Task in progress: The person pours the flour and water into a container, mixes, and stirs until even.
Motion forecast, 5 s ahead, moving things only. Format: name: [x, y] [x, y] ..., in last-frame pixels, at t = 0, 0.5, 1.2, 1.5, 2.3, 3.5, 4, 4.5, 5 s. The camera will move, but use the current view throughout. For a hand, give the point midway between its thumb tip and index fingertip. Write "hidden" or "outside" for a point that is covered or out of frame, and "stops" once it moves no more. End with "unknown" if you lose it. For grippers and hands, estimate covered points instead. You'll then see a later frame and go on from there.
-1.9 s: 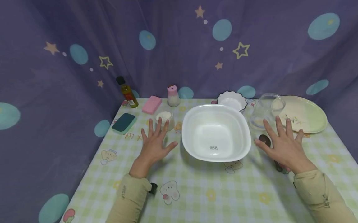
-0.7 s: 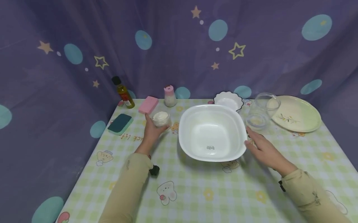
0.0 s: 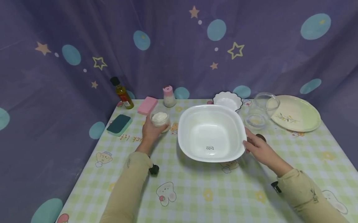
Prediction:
small clear jar of flour: [161, 120] [159, 115] [177, 111] [185, 111] [197, 116] [201, 119] [199, 114] [189, 107] [171, 106]
left hand: [155, 118] [156, 116] [172, 113] [177, 112] [188, 116] [191, 117] [189, 114] [185, 108] [168, 104]

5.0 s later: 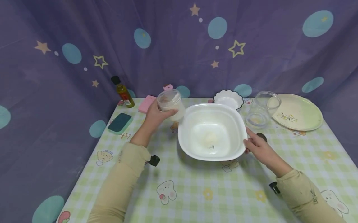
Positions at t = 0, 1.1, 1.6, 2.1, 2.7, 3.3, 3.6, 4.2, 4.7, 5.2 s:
small clear jar of flour: [171, 105] [162, 120] stops
left hand: [169, 103] [157, 119] [155, 122] [159, 124] [184, 138] stops
right hand: [239, 132] [239, 132] [239, 132] [239, 132] [238, 132] [260, 126] [272, 114] [263, 108] [260, 108] [258, 106]

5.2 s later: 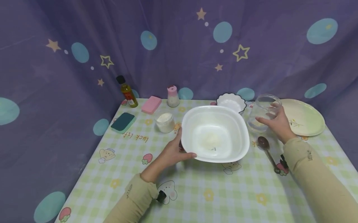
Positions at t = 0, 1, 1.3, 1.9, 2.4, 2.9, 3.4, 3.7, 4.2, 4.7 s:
tall clear plastic cup: [265, 111] [248, 108] [243, 111] [239, 114] [237, 116] [236, 116] stops
right hand: [261, 110] [249, 110] [245, 112] [242, 114] [239, 115] [238, 115] stops

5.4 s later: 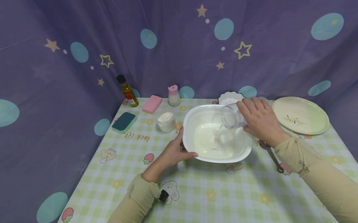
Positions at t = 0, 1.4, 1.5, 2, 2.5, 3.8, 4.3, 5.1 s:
tall clear plastic cup: [235, 115] [236, 114] [237, 114] [244, 106] [262, 98] [272, 110] stops
right hand: [238, 113] [239, 112] [239, 112] [246, 107] [259, 101] [272, 110] [277, 123] [274, 166]

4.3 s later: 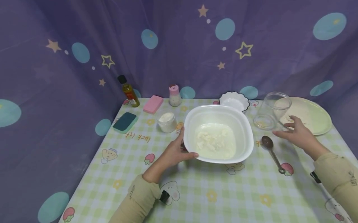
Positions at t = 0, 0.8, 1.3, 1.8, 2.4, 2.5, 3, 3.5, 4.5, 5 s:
dark brown long-handled spoon: [273, 153] [272, 153] [270, 153] [273, 134] [248, 121] [244, 122] [226, 131] [217, 135] [236, 136] [221, 144]
right hand: [278, 123] [275, 167] [276, 170] [277, 152] [258, 131] [253, 129] [234, 129] [225, 133] [244, 132] [229, 139]

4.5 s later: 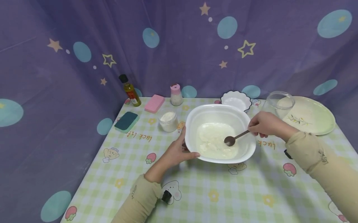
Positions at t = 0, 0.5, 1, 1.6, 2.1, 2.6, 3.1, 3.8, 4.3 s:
dark brown long-handled spoon: [238, 136] [223, 144] [214, 133] [231, 126] [239, 138] [225, 144] [221, 136] [232, 127] [236, 136]
right hand: [247, 132] [231, 139] [222, 133] [237, 126] [246, 135] [233, 140] [228, 135] [239, 127] [242, 134]

